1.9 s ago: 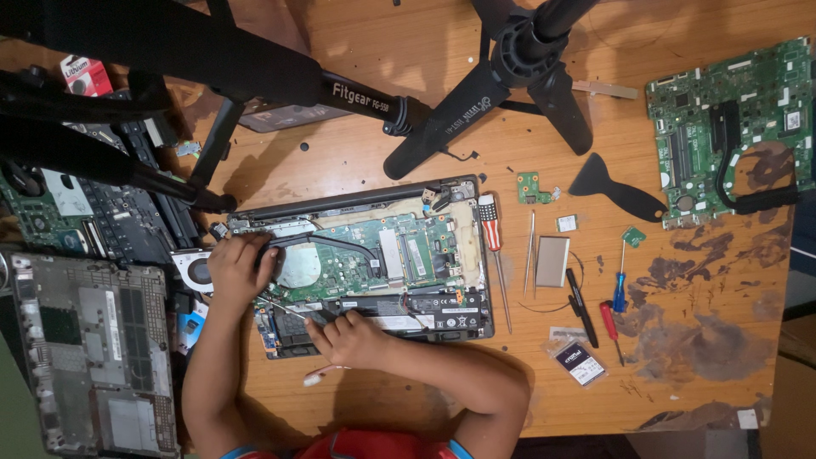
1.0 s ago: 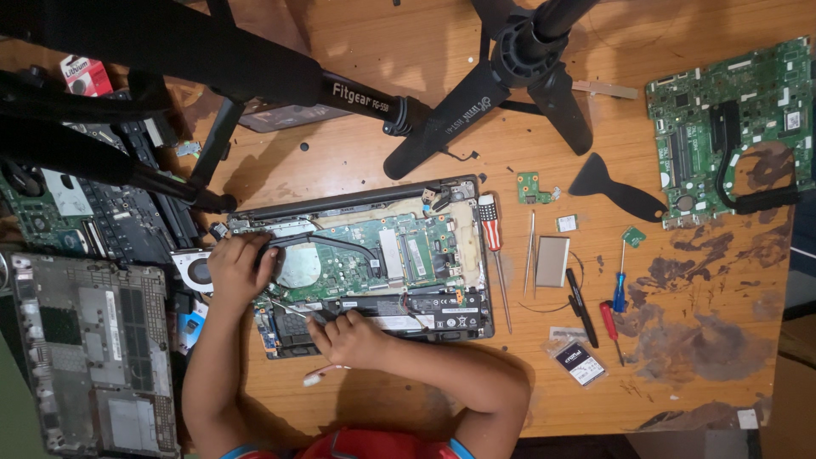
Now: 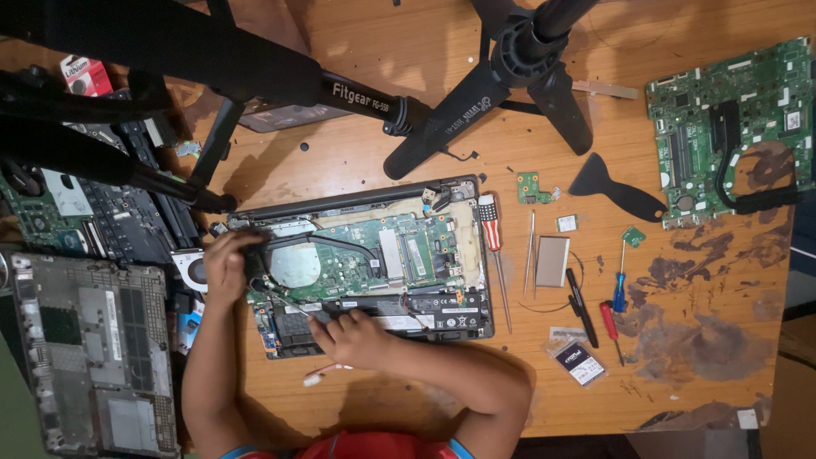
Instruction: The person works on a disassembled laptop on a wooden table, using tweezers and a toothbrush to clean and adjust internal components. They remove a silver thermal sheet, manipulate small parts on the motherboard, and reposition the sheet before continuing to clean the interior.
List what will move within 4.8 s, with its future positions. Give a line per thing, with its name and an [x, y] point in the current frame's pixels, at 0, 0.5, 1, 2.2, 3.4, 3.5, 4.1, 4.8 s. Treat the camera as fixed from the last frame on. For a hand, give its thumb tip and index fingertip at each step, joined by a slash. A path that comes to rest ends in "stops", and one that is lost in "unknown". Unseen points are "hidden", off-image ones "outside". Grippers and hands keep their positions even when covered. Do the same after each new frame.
thin metal spudger: [321, 323] [318, 308] [318, 308] [336, 333] [324, 336] [324, 336] [327, 336] [321, 347]
left hand: [234, 256]/[258, 240] [270, 248]/[265, 239] [269, 248]/[264, 239] [234, 261]/[262, 238] [249, 256]/[262, 237] [249, 256]/[262, 237] [254, 255]/[263, 237] [258, 253]/[263, 237]
right hand: [330, 334]/[313, 316] [291, 193]/[276, 166] [277, 153]/[263, 131] [323, 342]/[335, 334] [320, 354]/[328, 339] [319, 350]/[324, 339] [322, 355]/[332, 342] [323, 366]/[331, 351]

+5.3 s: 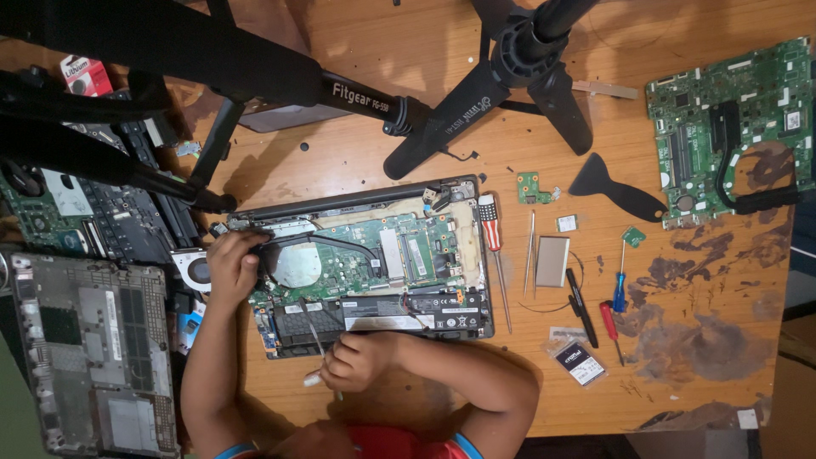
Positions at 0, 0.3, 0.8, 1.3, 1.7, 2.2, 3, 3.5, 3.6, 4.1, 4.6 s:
thin metal spudger: [321, 349] [321, 349] [330, 347] [342, 318] [348, 315] [357, 312] [357, 317] [357, 317] [357, 317] [361, 313] [373, 316]
right hand: [324, 369]/[327, 357] [320, 368]/[328, 359] [325, 359]/[328, 350] [337, 334]/[342, 321] [354, 322]/[347, 316] [359, 316]/[358, 307] [360, 324]/[359, 317] [361, 322]/[357, 314] [359, 321]/[357, 314] [344, 314]/[350, 297] [357, 299]/[355, 290]

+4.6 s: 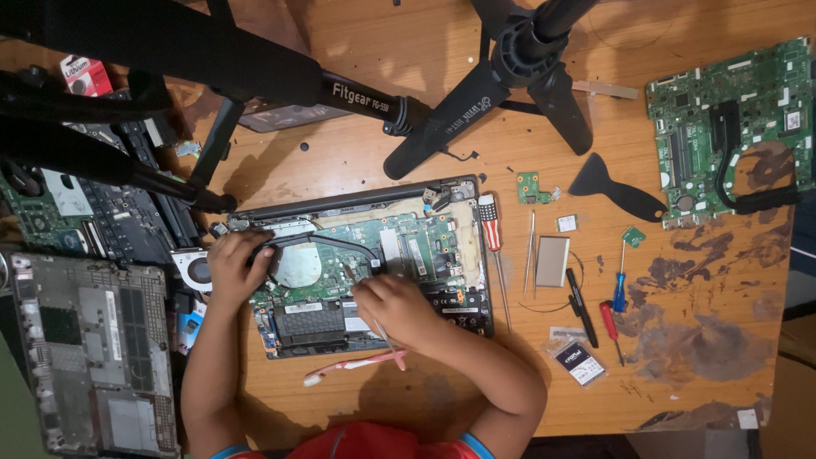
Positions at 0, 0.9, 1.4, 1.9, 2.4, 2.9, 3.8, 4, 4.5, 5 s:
right hand: [358, 300]/[356, 290] [362, 301]/[365, 295] [363, 297]/[368, 295] [366, 301]/[366, 297] [363, 294]/[367, 287] [366, 296]/[366, 290] [371, 299]/[368, 293] [373, 300]/[369, 294] [372, 302]/[368, 292] [362, 313]/[360, 307]

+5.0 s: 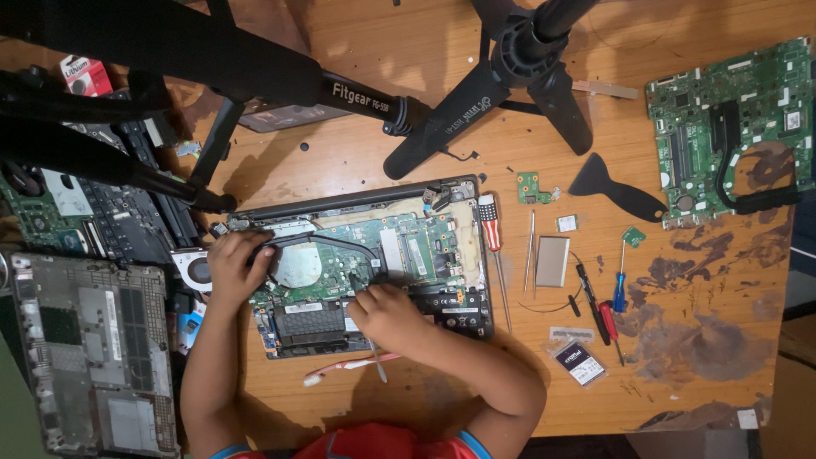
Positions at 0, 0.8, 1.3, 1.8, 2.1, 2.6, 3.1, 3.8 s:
right hand: [362, 313]/[360, 307] [360, 316]/[362, 314] [362, 314]/[363, 315] [355, 322]/[358, 322] stops

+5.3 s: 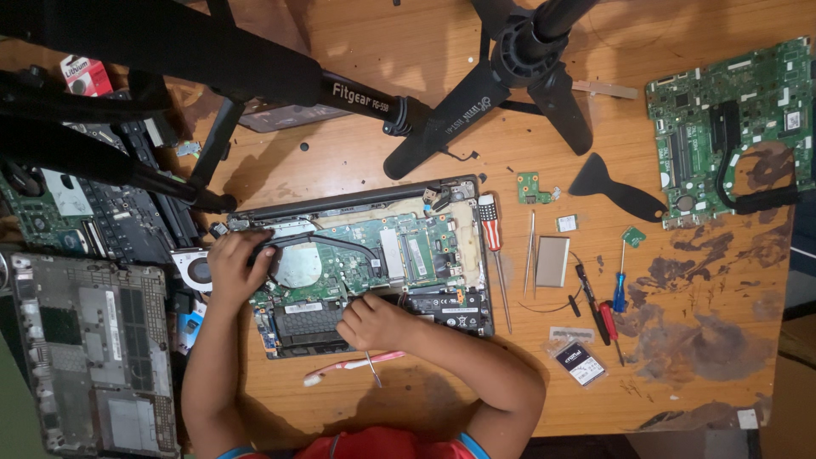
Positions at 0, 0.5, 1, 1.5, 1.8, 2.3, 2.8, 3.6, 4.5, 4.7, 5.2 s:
thin metal spudger: [361, 333] [358, 333] [359, 333] [360, 334] [359, 334] [359, 334] [359, 334] [357, 333] [422, 288] stops
right hand: [354, 321]/[359, 322] [350, 322]/[355, 323] [350, 323]/[354, 323] [350, 325]/[355, 323] [351, 326]/[355, 324] [353, 325]/[354, 323] [353, 326]/[354, 324] [351, 326]/[352, 324] [403, 265]/[410, 269] stops

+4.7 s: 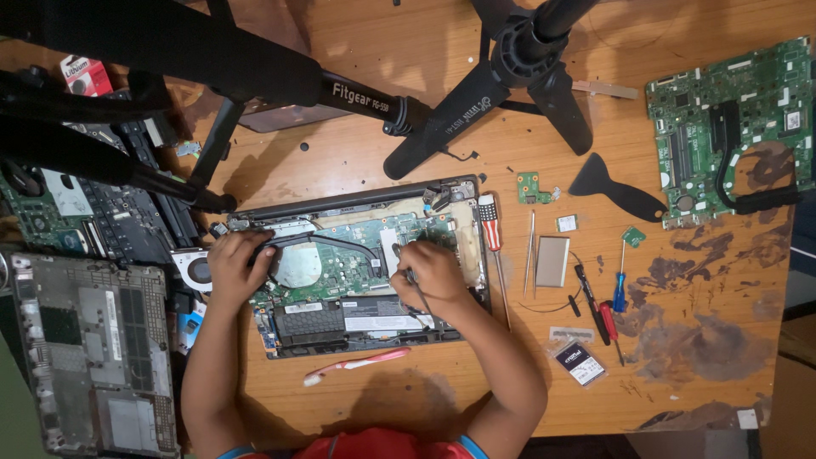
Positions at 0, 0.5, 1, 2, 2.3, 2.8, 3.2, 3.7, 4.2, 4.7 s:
green laptop motherboard with foil backing: [351, 259] [351, 259] [351, 259] [350, 258] [346, 267] [341, 290] [338, 300] [334, 295] [342, 290] [345, 258]
thin metal spudger: [420, 289] [422, 288] [412, 300] [443, 291] [442, 285] [397, 315] [387, 318] [389, 326] [389, 343] [396, 316]
left hand: [272, 247]/[268, 235] [272, 248]/[268, 236] [271, 247]/[267, 236] [278, 257]/[265, 239] [267, 269]/[247, 260] [251, 307]/[228, 301] [255, 315]/[231, 309] [220, 306]/[223, 299] [184, 327]/[200, 300] [201, 331]/[223, 301]
right hand: [402, 271]/[409, 270] [404, 268]/[410, 271] [393, 287]/[398, 285] [416, 275]/[413, 271] [409, 275]/[414, 261] [379, 304]/[386, 299] [378, 315]/[387, 314] [380, 323]/[387, 324] [371, 344]/[389, 350] [376, 301]/[395, 299]

